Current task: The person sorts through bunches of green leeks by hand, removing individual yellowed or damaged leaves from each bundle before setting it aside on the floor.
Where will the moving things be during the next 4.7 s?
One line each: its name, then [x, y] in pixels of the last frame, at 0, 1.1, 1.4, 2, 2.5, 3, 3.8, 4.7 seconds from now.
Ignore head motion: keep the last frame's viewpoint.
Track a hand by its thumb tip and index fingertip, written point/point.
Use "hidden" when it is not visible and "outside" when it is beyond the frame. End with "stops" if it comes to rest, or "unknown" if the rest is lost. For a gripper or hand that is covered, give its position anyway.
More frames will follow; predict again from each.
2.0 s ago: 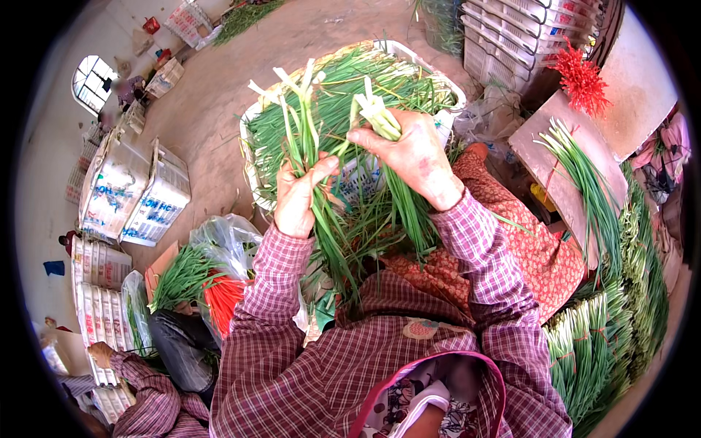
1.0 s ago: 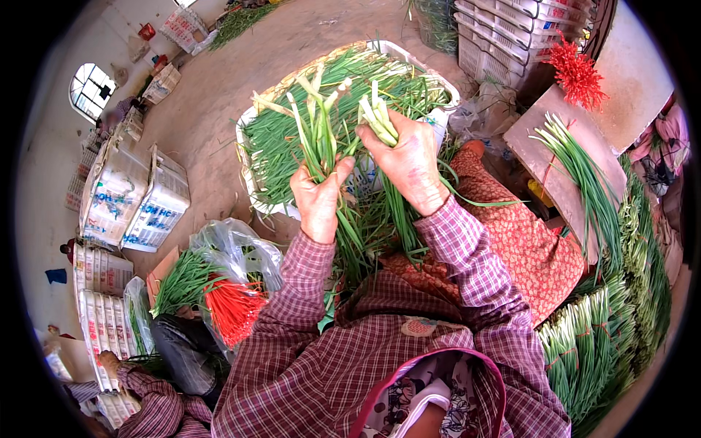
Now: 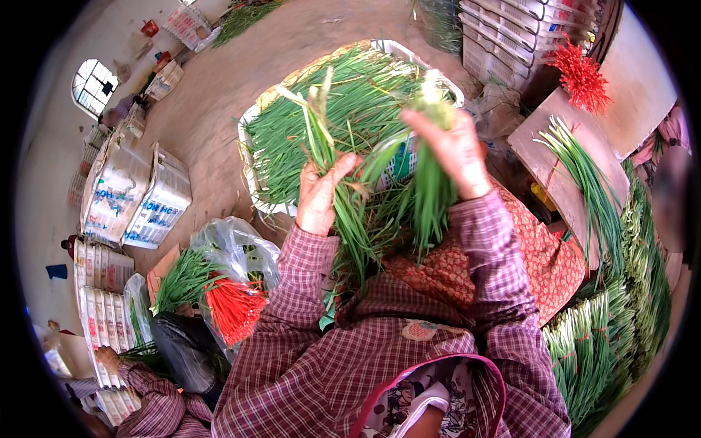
bunch of trimmed green leeks: [432, 170] [420, 171] [474, 158] [500, 159] [474, 161] [464, 177] [458, 201] [443, 194]
left hand: [349, 159]/[348, 156] [368, 169]/[377, 163] [342, 161]/[358, 162] [319, 226]/[325, 202] [393, 134]/[400, 117] [424, 159]/[422, 154] [323, 144]/[328, 140] [360, 173]/[365, 166]
right hand: [407, 118]/[409, 114] [381, 117]/[381, 107] [456, 94]/[459, 91] [486, 84]/[484, 84] [450, 83]/[452, 89] [426, 122]/[430, 125] [415, 164]/[412, 154] [405, 157]/[405, 153]

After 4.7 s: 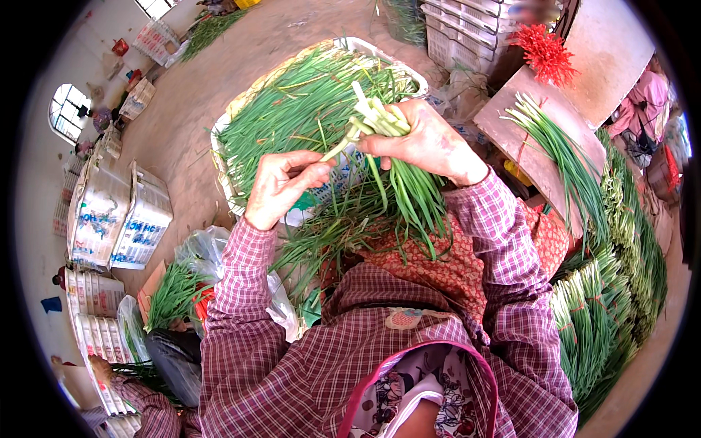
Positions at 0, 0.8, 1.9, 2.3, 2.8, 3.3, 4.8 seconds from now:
bunch of trimmed green leeks: [407, 177] [384, 159] [383, 182] [247, 87] [344, 101] [445, 226] [567, 140]
left hand: [325, 167]/[331, 161] [301, 140]/[315, 133] [392, 110]/[399, 97] [140, 18]/[150, 17] [400, 53]/[395, 42] [485, 311]/[496, 304] [478, 78]/[485, 76]
right hand: [366, 145]/[366, 143] [329, 100]/[333, 89] [323, 71]/[317, 59] [345, 153]/[317, 125] [466, 150]/[466, 134] [556, 234]/[554, 227] [570, 153]/[573, 121]

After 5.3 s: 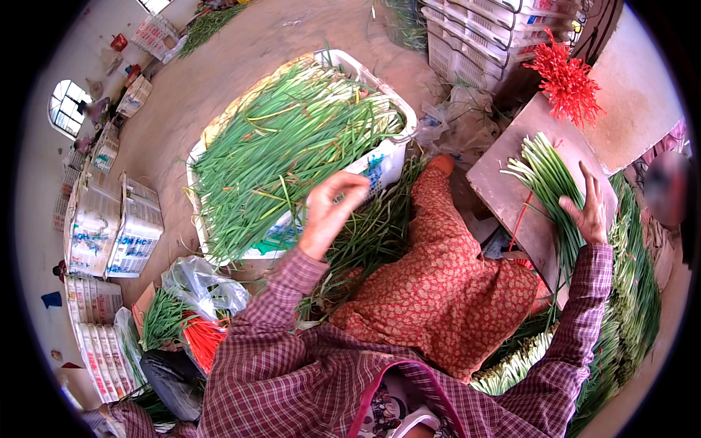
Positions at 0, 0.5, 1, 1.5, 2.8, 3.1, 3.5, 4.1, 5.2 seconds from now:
large bunch of leeks with yellowed leaves: hidden [318, 149] [318, 149] [325, 138] [302, 152] [291, 144] [269, 130] [286, 157] [311, 152]
left hand: [363, 190]/[366, 183] [345, 143]/[337, 117] [335, 119]/[318, 93] [333, 105]/[319, 92] [310, 126]/[306, 109] [330, 164]/[299, 104] [306, 131]/[288, 102] [316, 144]/[311, 114] [338, 135]/[326, 102]
right hand: [561, 199]/[584, 161] [416, 113]/[421, 105] [377, 104]/[379, 92] [388, 118]/[391, 106] [342, 136]/[357, 106] [333, 124]/[340, 102] [318, 133]/[326, 92] [308, 128]/[313, 106] [333, 120]/[339, 108]

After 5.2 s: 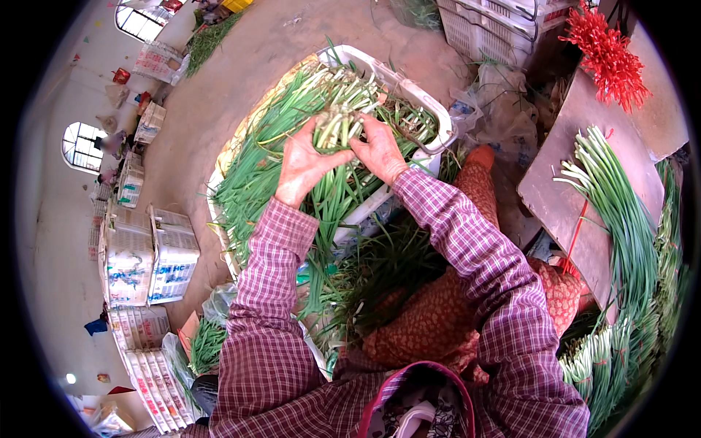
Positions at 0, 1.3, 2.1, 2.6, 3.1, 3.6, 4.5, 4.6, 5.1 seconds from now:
large bunch of leeks with yellowed leaves: [332, 170] [123, 241] [370, 298] [305, 272] [248, 281] [268, 278] [264, 280] [260, 276] [275, 280]
handful of green leek stalks: hidden hidden hidden hidden hidden [345, 259] [450, 191] [552, 221] [342, 291]
left hand: [355, 154]/[335, 116] [36, 267]/[35, 240] [295, 272]/[343, 247] [318, 294]/[336, 271] [266, 316]/[274, 281] [281, 328]/[295, 292] [278, 332]/[293, 286] [277, 329]/[291, 287] [285, 336]/[299, 280]
right hand: [348, 135]/[352, 118] [379, 137]/[400, 124] [374, 314]/[370, 285] [333, 341]/[363, 319] [387, 302]/[381, 277] [334, 240]/[331, 222] [572, 110]/[529, 82] [666, 149]/[646, 112] [300, 293]/[300, 234]

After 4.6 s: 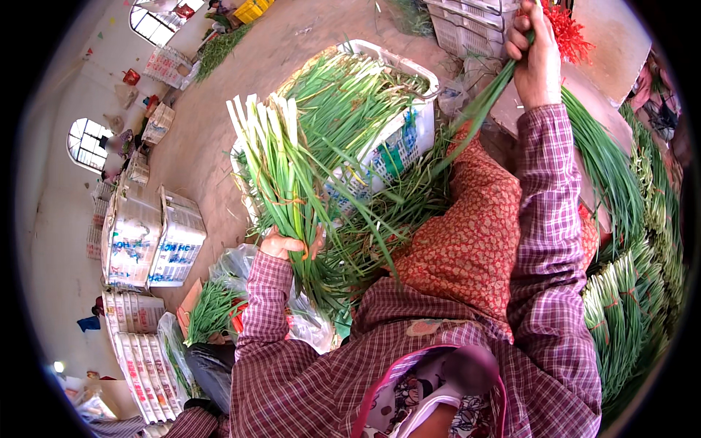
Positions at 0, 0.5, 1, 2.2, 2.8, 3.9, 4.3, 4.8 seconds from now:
large bunch of leeks with yellowed leaves: [287, 195] [303, 190] [321, 203] [300, 191] [318, 180] [322, 182] [308, 186] [307, 193]
handful of green leek stalks: [498, 85] [365, 179] [416, 158] [392, 135] [382, 214] [384, 124] [420, 90] [398, 101]
left hand: [298, 248]/[312, 210] [308, 244]/[322, 196] [313, 247]/[320, 207] [313, 224]/[314, 203] [332, 214]/[329, 188] [329, 214]/[325, 178] [319, 218]/[313, 183] [317, 224]/[312, 190]
right hand: [541, 20]/[522, 10] [333, 171]/[331, 139] [394, 121]/[387, 133] [360, 126]/[365, 119] [353, 228]/[364, 220] [361, 125]/[362, 112] [398, 86]/[396, 74] [359, 94]/[365, 82]

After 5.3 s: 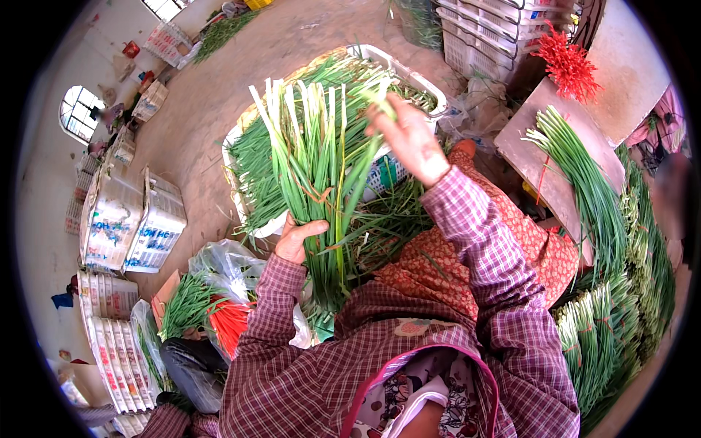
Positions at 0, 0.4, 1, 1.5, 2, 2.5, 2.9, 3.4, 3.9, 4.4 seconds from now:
large bunch of leeks with yellowed leaves: [317, 195] [312, 194] [303, 194] [314, 191] [311, 192] [307, 192] [312, 191] [292, 198] [304, 192] [306, 195]
handful of green leek stalks: [383, 126] [477, 117] [521, 111] [392, 132] [405, 212] [424, 194] [400, 167] [455, 144] [388, 156] [385, 157]
left hand: [324, 225]/[317, 187] [323, 223]/[318, 190] [311, 227]/[309, 198] [326, 227]/[321, 191] [319, 222]/[319, 196] [304, 217]/[316, 197] [317, 221]/[321, 189] [286, 229]/[304, 203] [300, 229]/[319, 203] [302, 231]/[319, 206]
right hand: [374, 112]/[373, 114] [498, 45]/[485, 46] [599, 56]/[580, 48] [348, 118]/[351, 106] [349, 211]/[350, 197] [385, 182]/[382, 169] [352, 136]/[359, 140] [439, 71]/[435, 58] [340, 132]/[344, 121] [333, 131]/[341, 118]

